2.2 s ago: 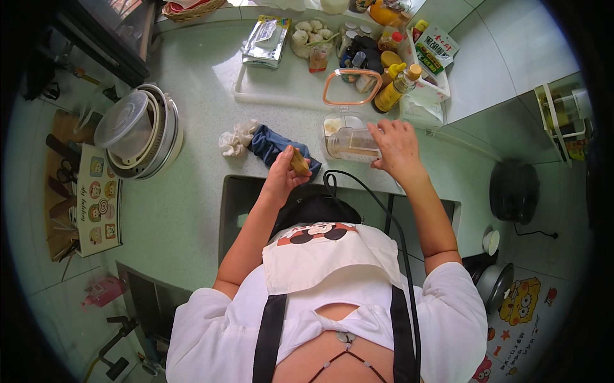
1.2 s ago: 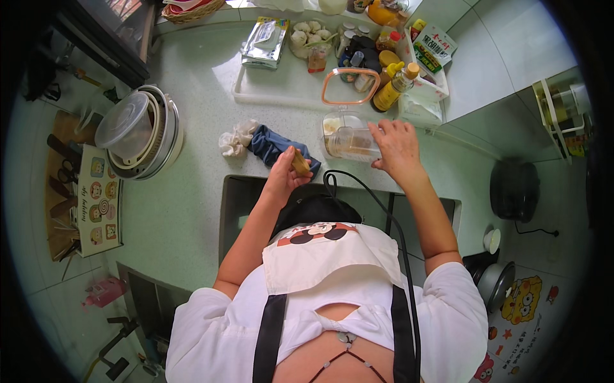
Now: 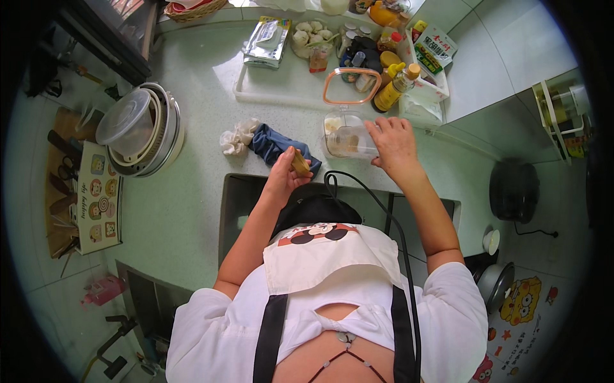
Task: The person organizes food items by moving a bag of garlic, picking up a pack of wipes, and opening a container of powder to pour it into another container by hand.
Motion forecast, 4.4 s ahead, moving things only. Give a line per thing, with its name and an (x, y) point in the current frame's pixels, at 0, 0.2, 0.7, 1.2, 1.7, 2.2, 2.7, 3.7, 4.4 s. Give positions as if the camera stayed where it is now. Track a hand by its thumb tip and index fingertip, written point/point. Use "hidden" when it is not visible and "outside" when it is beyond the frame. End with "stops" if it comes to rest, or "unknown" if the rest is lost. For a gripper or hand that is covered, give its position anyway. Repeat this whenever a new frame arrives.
clear plastic jar of seasoning powder: (353, 142) (353, 142) (353, 142) (357, 143) (379, 152) (390, 155) (411, 175) (402, 175) (421, 150)
right hand: (378, 158)/(370, 124) (378, 158)/(370, 124) (378, 159)/(370, 124) (379, 162)/(374, 127) (391, 172)/(394, 137) (393, 184)/(403, 142) (399, 190)/(415, 143) (398, 198)/(410, 143) (413, 160)/(421, 152)

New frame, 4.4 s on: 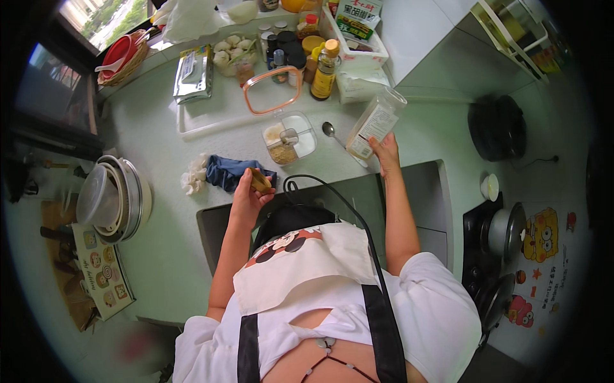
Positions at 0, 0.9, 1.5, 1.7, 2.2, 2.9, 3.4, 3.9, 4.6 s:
clear plastic jar of seasoning powder: (376, 124) (381, 133) (384, 130) (382, 131) (387, 128) (392, 119) (384, 122) (384, 126) (385, 114)
right hand: (369, 138)/(377, 126) (374, 138)/(394, 123) (373, 136)/(395, 123) (374, 136)/(395, 122) (375, 137)/(396, 122) (388, 126)/(386, 124) (374, 135)/(382, 125) (371, 137)/(386, 128) (379, 139)/(400, 128)

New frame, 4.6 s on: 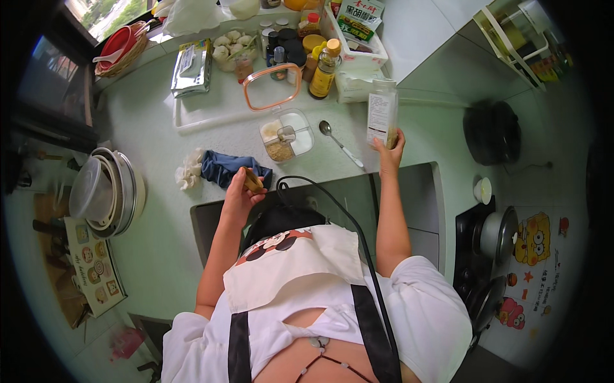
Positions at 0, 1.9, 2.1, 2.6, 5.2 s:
clear plastic jar of seasoning powder: (383, 114) (322, 144) (321, 143) (319, 138) (316, 138)
right hand: (375, 139)/(397, 129) (346, 143)/(359, 111) (346, 142)/(358, 109) (345, 136)/(353, 102) (341, 143)/(349, 102)

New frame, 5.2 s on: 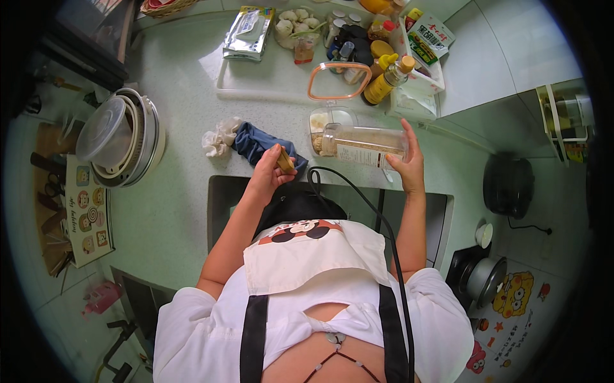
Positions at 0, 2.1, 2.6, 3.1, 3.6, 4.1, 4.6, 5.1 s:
gold jar lid: hidden (286, 165) (287, 164) (288, 165) (288, 166) (290, 165) (296, 149) (338, 135)
right hand: (389, 157)/(405, 121) (390, 160)/(406, 124) (388, 159)/(406, 123) (389, 160)/(406, 126) (398, 159)/(402, 136) (409, 164)/(397, 136) (406, 163)/(387, 145) (399, 166)/(386, 138)

